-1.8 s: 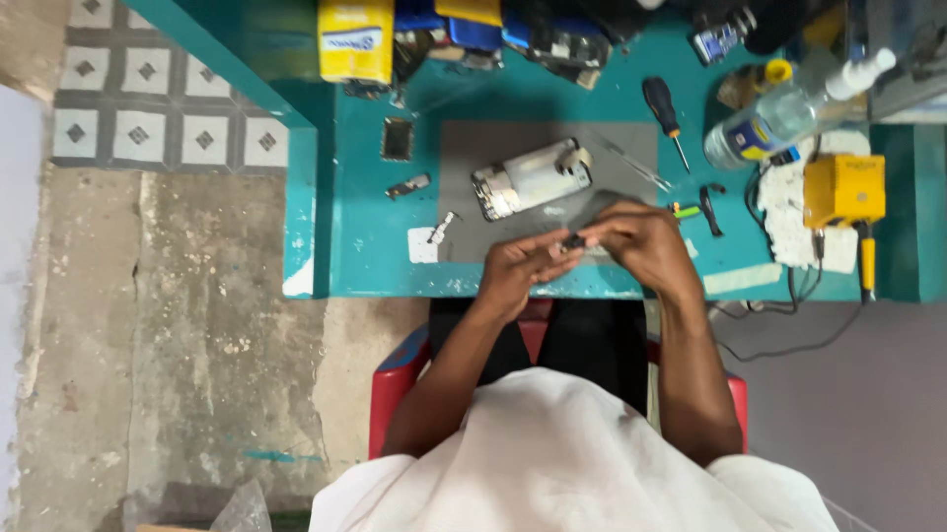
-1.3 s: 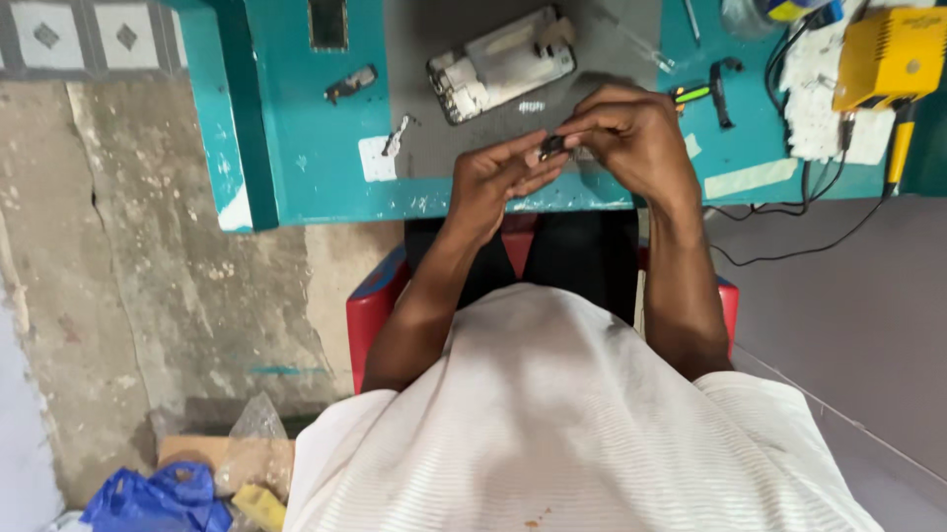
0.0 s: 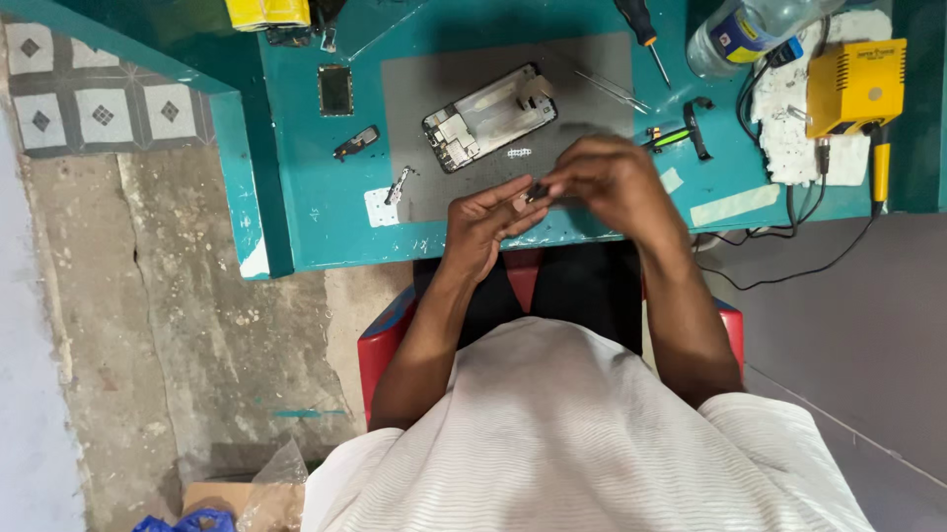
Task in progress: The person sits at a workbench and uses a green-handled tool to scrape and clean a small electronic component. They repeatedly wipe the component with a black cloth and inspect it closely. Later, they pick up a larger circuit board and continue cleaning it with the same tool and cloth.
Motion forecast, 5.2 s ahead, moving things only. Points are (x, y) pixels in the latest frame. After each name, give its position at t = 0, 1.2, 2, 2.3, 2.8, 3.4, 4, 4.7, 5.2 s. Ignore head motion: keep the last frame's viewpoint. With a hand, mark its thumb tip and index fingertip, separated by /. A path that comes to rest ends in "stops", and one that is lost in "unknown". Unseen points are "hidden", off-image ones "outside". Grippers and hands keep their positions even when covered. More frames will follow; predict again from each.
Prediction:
small circuit board: (531, 195) (544, 201) (544, 213) (530, 197) (518, 202) (522, 218) (522, 190) stops
green and black handled brush: (613, 161) (603, 210) (592, 213) (579, 222) (570, 231) (571, 238) (587, 172) (584, 189) (594, 170)
left hand: (517, 199)/(527, 181) (528, 204)/(540, 190) (534, 220)/(540, 202) (522, 214)/(524, 186) (521, 216)/(534, 203) (529, 235)/(543, 229) (509, 201)/(518, 188) (509, 190)/(524, 184) (515, 196)/(528, 190)
right hand: (558, 183)/(544, 178) (561, 216)/(560, 178) (556, 203)/(555, 185) (553, 218)/(538, 184) (564, 229)/(522, 193) (580, 242)/(528, 210) (568, 191)/(571, 131) (533, 194)/(524, 178) (542, 180)/(528, 171)

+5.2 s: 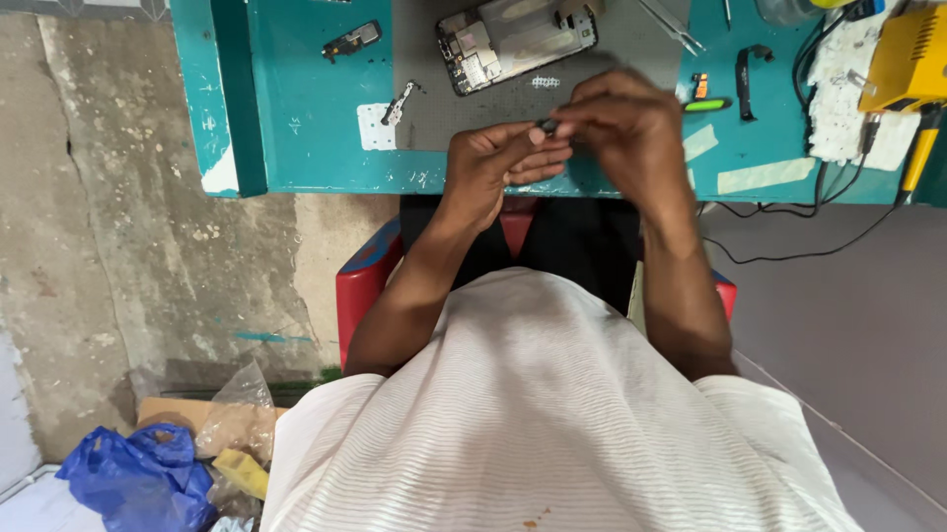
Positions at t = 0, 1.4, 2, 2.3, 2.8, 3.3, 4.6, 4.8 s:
small circuit board: (545, 129) (527, 118) (529, 113) (534, 110) (542, 117) (598, 208) (595, 209) (580, 206)
green and black handled brush: (636, 114) (606, 142) (602, 144) (596, 155) (629, 122) (673, 218) (650, 236) (647, 200)
left hand: (535, 135)/(549, 129) (517, 117)/(540, 114) (514, 123)/(536, 113) (518, 118)/(541, 125) (519, 133)/(543, 122) (568, 210)/(597, 217) (576, 208)/(582, 192) (562, 209)/(565, 196)
right hand: (571, 119)/(559, 106) (556, 122)/(548, 101) (568, 113)/(554, 100) (562, 125)/(548, 110) (599, 99)/(603, 70) (609, 207)/(627, 184) (601, 209)/(624, 182) (633, 242)/(668, 145)

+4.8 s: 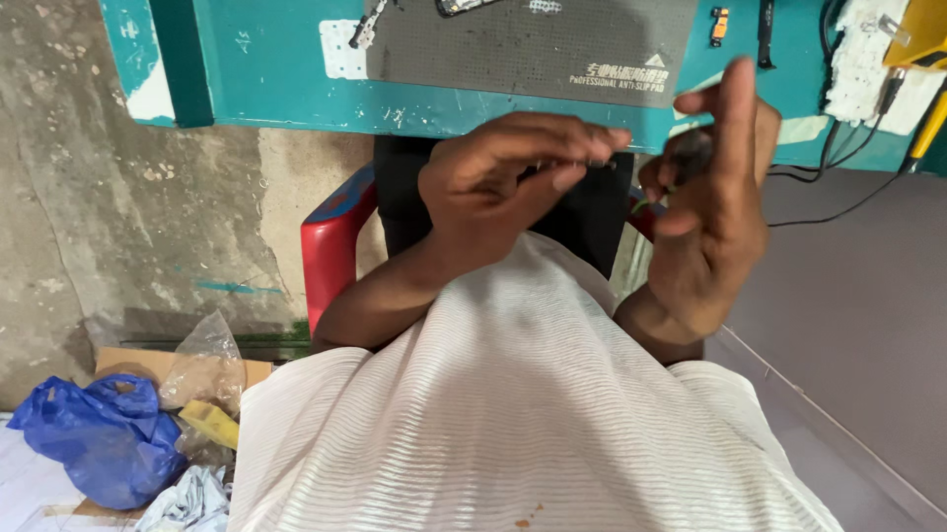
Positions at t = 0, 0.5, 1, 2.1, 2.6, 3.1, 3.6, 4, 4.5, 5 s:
small circuit board: (595, 163) (580, 155) (573, 160) (578, 168) (571, 133) (574, 45) (566, 47) (574, 42) (565, 42) (609, 129)
green and black handled brush: (681, 160) (694, 177) (668, 169) (668, 177) (665, 147) (686, 64) (690, 46) (691, 33) outside (727, 153)
left hand: (572, 166)/(577, 150) (569, 173)/(576, 152) (556, 183)/(578, 163) (561, 187)/(580, 161) (552, 153)/(576, 135) (556, 62)/(577, 36) (546, 57)/(576, 30) (553, 55)/(579, 24) (547, 48)/(570, 27) (592, 126)/(604, 107)
right hand: (659, 214)/(716, 89) (648, 162)/(673, 170) (625, 151)/(635, 164) (607, 178)/(633, 180) (605, 148)/(624, 143) (616, 55)/(626, 50) (633, 15)/(625, 18) (641, 6)/(632, 13) outside (664, 163)/(714, 104)

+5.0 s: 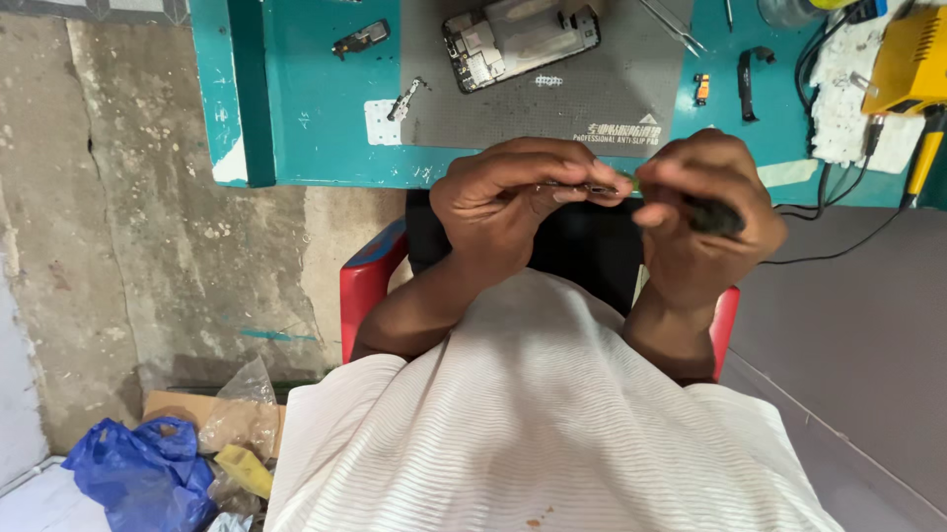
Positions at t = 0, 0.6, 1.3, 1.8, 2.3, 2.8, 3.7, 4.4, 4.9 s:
small circuit board: (583, 186) (591, 202) (597, 208) (593, 193) (591, 201) (590, 202) (545, 123) stops
green and black handled brush: (681, 202) (664, 219) (665, 217) (675, 204) (677, 205) (675, 209) (636, 156) (611, 105) (618, 98)
left hand: (571, 184)/(577, 170) (579, 201)/(587, 185) (589, 212)/(591, 193) (582, 208)/(583, 175) (583, 214)/(578, 183) (579, 214)/(581, 184) (541, 117)/(546, 106) (547, 135)/(550, 125) (542, 135)/(537, 140)
right hand: (632, 211)/(667, 166) (612, 222)/(642, 196) (609, 214)/(640, 194) (616, 202)/(630, 189) (624, 209)/(630, 199) (619, 213)/(631, 197) (581, 142)/(588, 114) (568, 109)/(563, 108) (571, 103)/(564, 111)

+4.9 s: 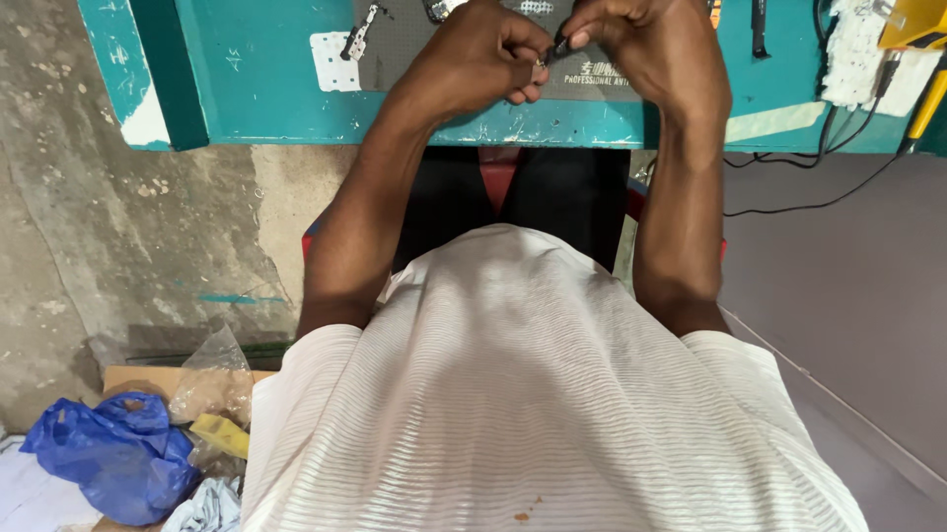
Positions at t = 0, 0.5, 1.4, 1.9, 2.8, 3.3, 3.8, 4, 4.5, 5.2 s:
green and black handled brush: (630, 21) (621, 22) (632, 56) (638, 74) (635, 42) (651, 36) (645, 39) (672, 46) (620, 100) (596, 96)
left hand: (538, 68)/(533, 74) (540, 65)/(550, 64) (531, 51)/(542, 29) (518, 63)/(532, 60) (520, 69)/(526, 75) (523, 61)/(531, 60) (522, 62)/(531, 59) (520, 61)/(532, 55) (533, 55)/(536, 58) (529, 51)/(536, 57)
right hand: (573, 27)/(566, 38) (568, 37)/(563, 42) outside (552, 68)/(556, 54) (561, 44)/(559, 37) (575, 34)/(571, 34) (574, 45)/(574, 35) (592, 38)/(593, 28) (576, 77)/(583, 50) (571, 65)/(563, 50)

